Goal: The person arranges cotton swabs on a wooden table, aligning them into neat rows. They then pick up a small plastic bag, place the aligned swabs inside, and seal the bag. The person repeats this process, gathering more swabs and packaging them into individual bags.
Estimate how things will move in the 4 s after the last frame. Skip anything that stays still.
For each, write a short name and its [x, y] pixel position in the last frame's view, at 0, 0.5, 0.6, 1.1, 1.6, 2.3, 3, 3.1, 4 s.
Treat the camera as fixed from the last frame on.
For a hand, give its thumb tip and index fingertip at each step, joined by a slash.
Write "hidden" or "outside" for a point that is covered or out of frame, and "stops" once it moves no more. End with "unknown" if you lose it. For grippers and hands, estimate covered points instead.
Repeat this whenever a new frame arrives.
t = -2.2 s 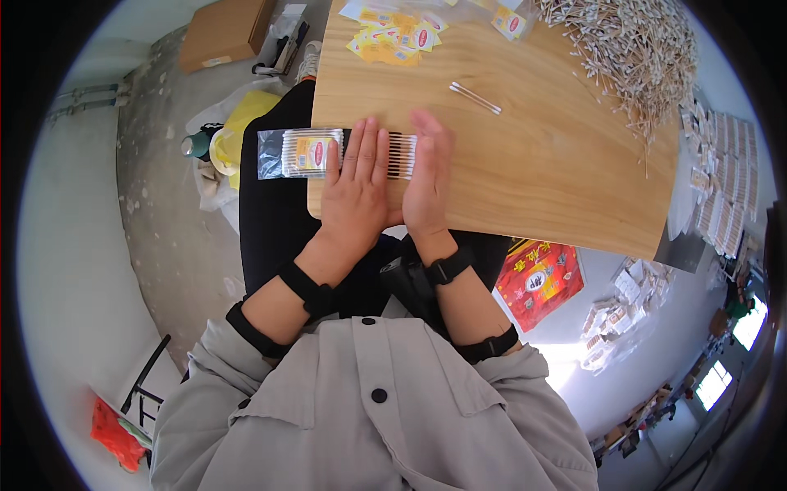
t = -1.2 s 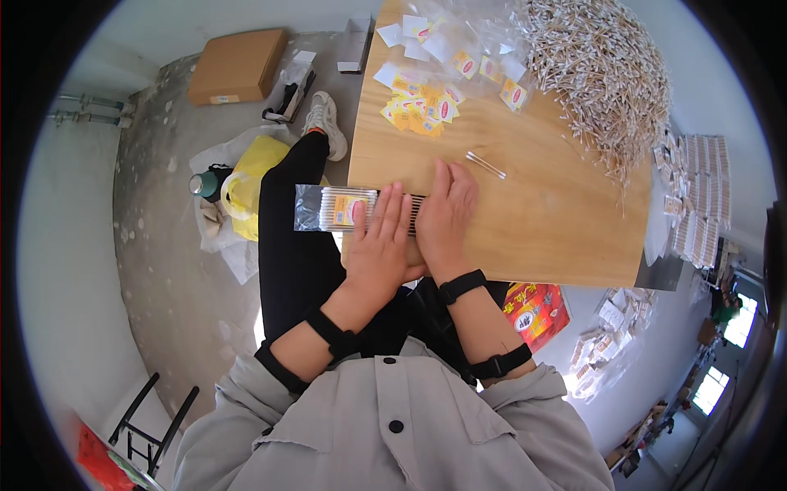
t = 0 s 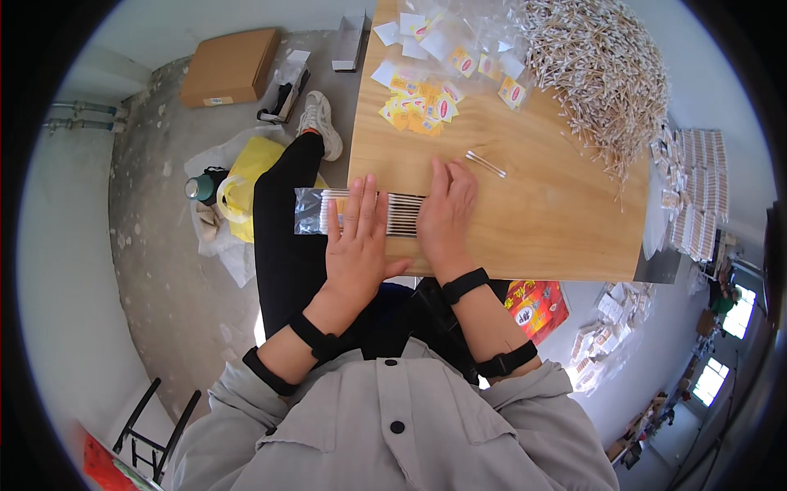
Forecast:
clear plastic swab bag with yellow label: [323, 211] [323, 211] [323, 211] [323, 211] [323, 211] [323, 211] [349, 211] stops
row of cotton swabs: [405, 215] [409, 214] [412, 212] [413, 214] [415, 216] [404, 214] [408, 213] [408, 214] [384, 211]
left hand: [405, 263]/[380, 193] [413, 259]/[404, 198] [425, 266]/[414, 201] unknown
right hand: [434, 187]/[437, 159] [429, 184]/[435, 159] [429, 184]/[436, 158] [456, 196]/[461, 171] [446, 198]/[446, 176] [436, 182]/[441, 158] [445, 188]/[443, 156] [444, 190]/[442, 156] [404, 178]/[407, 152]

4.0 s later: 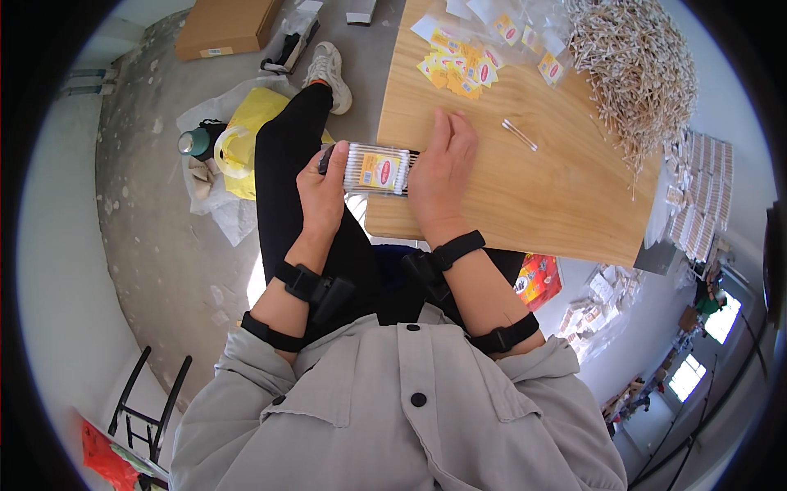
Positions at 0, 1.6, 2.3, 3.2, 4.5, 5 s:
row of cotton swabs: hidden hidden hidden [560, 117] [525, 130] [499, 136]
pair of cotton swabs: [520, 135] [508, 126] [503, 161] [504, 168] [506, 168] [497, 178]
left hand: [341, 143]/[352, 153] [307, 151]/[295, 136] [485, 195]/[496, 149] [486, 198]/[499, 159] [490, 196]/[504, 159] [483, 212]/[500, 172]
right hand: [433, 139]/[440, 112] [482, 150]/[500, 129] [586, 138]/[595, 133] [567, 125]/[569, 115] [528, 137]/[538, 125] [516, 145]/[520, 140]

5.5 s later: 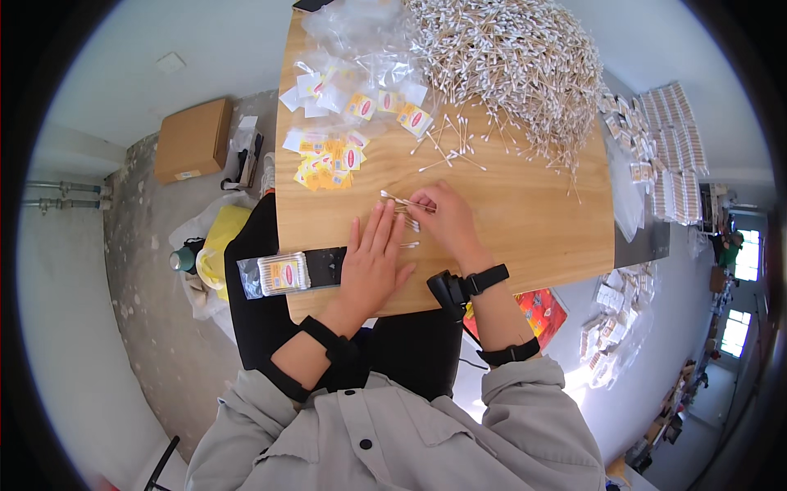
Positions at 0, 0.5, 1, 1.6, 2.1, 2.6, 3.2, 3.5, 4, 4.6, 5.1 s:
row of cotton swabs: [405, 214] [400, 216] [404, 227] [406, 232] [403, 233] [402, 234] [408, 237] [398, 239] [394, 240] stops
left hand: [410, 267]/[400, 218] [407, 275]/[400, 229] [408, 273]/[396, 213] [411, 279]/[402, 218] [406, 268]/[391, 202] [410, 267]/[388, 201] [412, 272]/[402, 212] [398, 280]/[368, 219] [396, 264]/[376, 214] [399, 276]/[379, 225] unknown
right hand: [411, 209]/[416, 204] [416, 197]/[420, 196] [415, 195]/[420, 188] [405, 198]/[407, 190] [415, 199]/[414, 188] [425, 209]/[424, 203] [449, 198]/[430, 184] [462, 212]/[445, 191] [445, 216]/[429, 193] [426, 187]/[434, 170] [463, 188]/[467, 180]

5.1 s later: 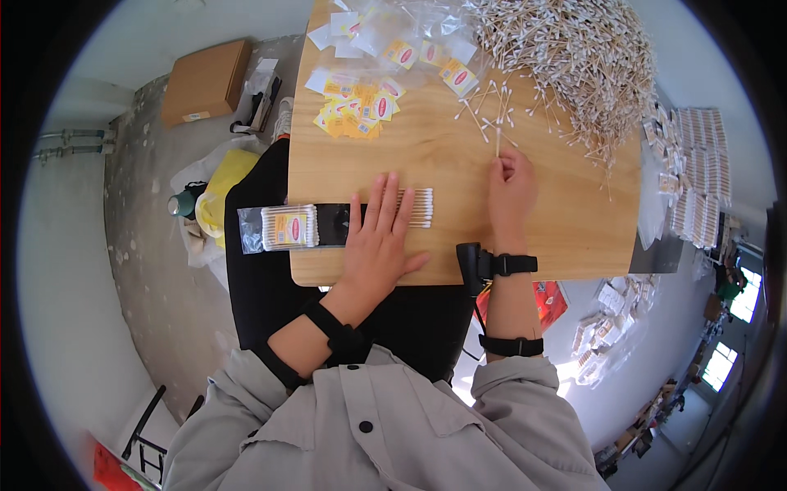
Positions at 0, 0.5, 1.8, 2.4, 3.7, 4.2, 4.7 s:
row of cotton swabs: [412, 207] [414, 207] [366, 220] stops
single cotton swab: [498, 137] [412, 177] hidden hidden hidden hidden hidden
right hand: [498, 160]/[503, 152] [426, 178]/[423, 173] [438, 192]/[440, 172] [485, 145]/[493, 141] [398, 194]/[401, 171] [384, 185]/[387, 158] [385, 185]/[388, 159]

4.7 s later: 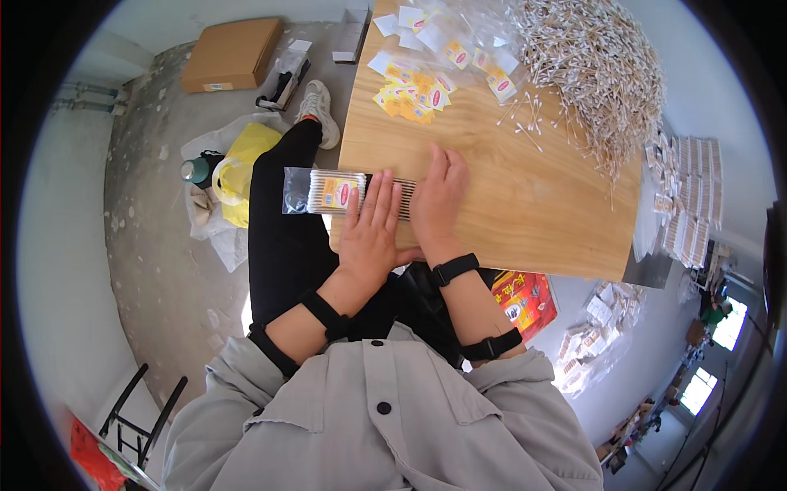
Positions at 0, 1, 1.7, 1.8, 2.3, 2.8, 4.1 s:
row of cotton swabs: [405, 200] [392, 198] [391, 197] [391, 198] [385, 198] [371, 197] hidden
left hand: [421, 254]/[394, 184] [359, 213]/[358, 168] [299, 160]/[303, 169] [302, 161]/[312, 174] [307, 164]/[322, 176] [306, 164]/[319, 176] [313, 169]/[323, 187]
right hand: [426, 168]/[433, 145] [422, 168]/[428, 145] [422, 169]/[427, 145] [423, 169]/[427, 145] [416, 168]/[419, 145] [396, 166]/[400, 140] [374, 177]/[374, 159]

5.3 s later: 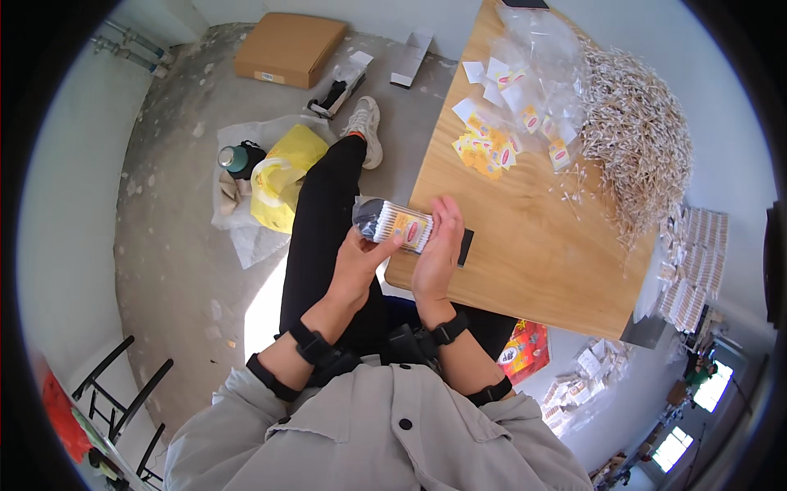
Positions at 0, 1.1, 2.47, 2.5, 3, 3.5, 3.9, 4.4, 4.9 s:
clear plastic swab bag with yellow label: [401, 227] [381, 223] [395, 231] [400, 236] [436, 266] [434, 254] [423, 232] [410, 221] [412, 226]
left hand: [392, 230]/[381, 220] [398, 224]/[391, 210] [408, 234]/[412, 216] [415, 238]/[418, 221] [446, 270]/[451, 258] [444, 253]/[452, 244] [428, 225]/[440, 222] [412, 208]/[422, 203] [414, 216]/[424, 211]
right hand: [454, 219]/[444, 197] [427, 204]/[417, 179] [452, 260]/[442, 226] [454, 265]/[446, 233] [467, 289]/[473, 278] [466, 273]/[476, 260] [452, 259]/[454, 244] [428, 266]/[440, 250] [438, 254]/[446, 249]

